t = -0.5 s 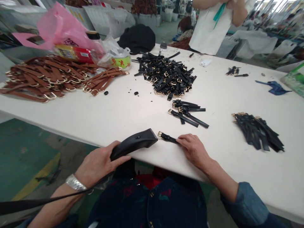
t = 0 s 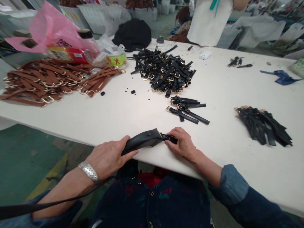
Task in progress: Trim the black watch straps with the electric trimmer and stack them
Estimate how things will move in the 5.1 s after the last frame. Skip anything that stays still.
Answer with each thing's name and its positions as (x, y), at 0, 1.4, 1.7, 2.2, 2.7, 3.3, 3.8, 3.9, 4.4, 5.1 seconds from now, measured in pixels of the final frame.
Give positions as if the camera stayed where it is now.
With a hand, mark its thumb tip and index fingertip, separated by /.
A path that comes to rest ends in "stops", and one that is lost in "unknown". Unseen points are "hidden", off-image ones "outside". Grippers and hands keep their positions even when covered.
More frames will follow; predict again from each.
black electric trimmer: (140, 141) (150, 141) (154, 137) (154, 139) (146, 140) (147, 131) (156, 137) (157, 134) (146, 141) (145, 136)
black watch strap with gold buckle: (173, 139) (179, 143) stops
left hand: (137, 151)/(128, 146) (146, 151)/(136, 148) (149, 145)/(141, 140) (149, 149)/(140, 145) (139, 150)/(130, 146) (143, 141)/(134, 136) (151, 146)/(143, 141) (151, 143)/(143, 138) (138, 151)/(134, 144) (139, 146)/(134, 138)
right hand: (168, 141)/(167, 138) (176, 144)/(178, 144) (175, 144)/(178, 142) stops

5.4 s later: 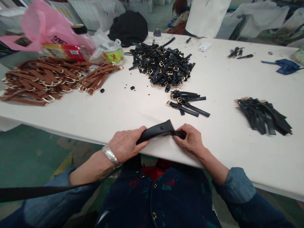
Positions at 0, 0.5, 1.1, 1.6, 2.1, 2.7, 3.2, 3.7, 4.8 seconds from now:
black electric trimmer: (153, 132) (143, 126) (134, 131) (144, 131) (139, 134) (139, 137) (146, 132) (143, 134) (146, 131)
black watch strap with gold buckle: (180, 134) (175, 132) (171, 135) (174, 136) (173, 137) (172, 137) (171, 136) (175, 136) (176, 136)
left hand: (148, 142)/(145, 134) (140, 134)/(136, 129) (128, 140)/(122, 136) (140, 140)/(133, 135) (135, 143)/(127, 140) (134, 146)/(127, 140) (140, 141)/(134, 135) stops
right hand: (176, 136)/(178, 134) (174, 133)/(172, 130) (172, 138)/(170, 138) (170, 138)/(167, 136) (168, 138)/(167, 139) (167, 131)/(166, 131) (170, 132)/(166, 127) (172, 139)/(170, 136) (172, 138)/(170, 135)

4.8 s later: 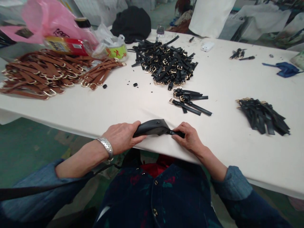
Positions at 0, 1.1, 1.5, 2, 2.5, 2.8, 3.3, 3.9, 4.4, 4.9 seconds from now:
black electric trimmer: (150, 128) (155, 134) (161, 128) (151, 125) (150, 127) (143, 133) (145, 130) (145, 131) (135, 131) (131, 126)
black watch strap with gold buckle: (179, 134) (181, 135) (181, 134) (179, 135) (179, 134) (178, 135) (176, 133) (175, 134) (237, 113) hidden
left hand: (144, 137)/(136, 132) (148, 143)/(141, 136) (159, 136)/(150, 130) (147, 134)/(137, 129) (146, 136)/(137, 132) (140, 141)/(129, 138) (142, 140)/(133, 138) (142, 140)/(133, 137) (130, 140)/(124, 139) (127, 135)/(120, 134)
right hand: (174, 136)/(173, 133) (176, 137)/(177, 132) (177, 137)/(180, 122) (176, 138)/(178, 132) (175, 138)/(178, 134) (180, 139)/(178, 134) (176, 137)/(175, 134) (170, 136)/(170, 132) (228, 112)/(232, 108) (184, 106)/(185, 100)

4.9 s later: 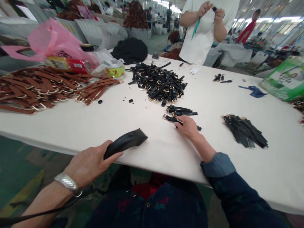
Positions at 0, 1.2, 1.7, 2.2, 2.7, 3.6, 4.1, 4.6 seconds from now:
black electric trimmer: (125, 142) (143, 148) (148, 146) (154, 145) (140, 144) (149, 145) (142, 139) (149, 137)
black watch strap with gold buckle: (177, 122) (174, 149) (172, 148) stops
left hand: (120, 152)/(112, 152) (138, 158)/(129, 157) unknown
right hand: (177, 122)/(178, 116) (173, 152)/(171, 149) (171, 151)/(170, 147) (171, 151)/(172, 148) (172, 151)/(171, 148) (172, 151)/(171, 149) (171, 147)/(169, 147) (171, 148)/(170, 147)

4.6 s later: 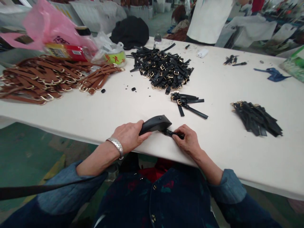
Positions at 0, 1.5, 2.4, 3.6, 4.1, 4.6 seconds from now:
black electric trimmer: (153, 125) (144, 136) (143, 136) (145, 139) (147, 135) (151, 130)
left hand: (149, 133)/(140, 130) (141, 144)/(132, 142) (138, 145)/(131, 139) (140, 147)/(131, 144) (143, 144)/(134, 140) (148, 138)/(139, 135)
right hand: (175, 135)/(174, 134) (169, 139)/(168, 140) (168, 131)/(168, 133) (174, 140)/(172, 137) (174, 140)/(172, 138) (177, 143)/(175, 137)

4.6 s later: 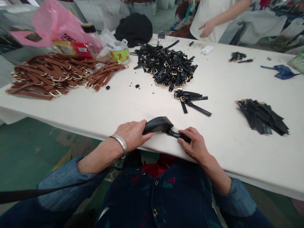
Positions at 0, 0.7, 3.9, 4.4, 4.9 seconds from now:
black electric trimmer: (155, 125) (164, 135) hidden hidden (143, 132)
black watch strap with gold buckle: (181, 136) (183, 137) (173, 134) (241, 112) hidden
left hand: (152, 134)/(143, 131) (158, 144)/(150, 139) unknown
right hand: (180, 140)/(178, 133) (179, 140)/(179, 133) (167, 138)/(168, 132) (233, 111)/(234, 108) (188, 106)/(188, 105)

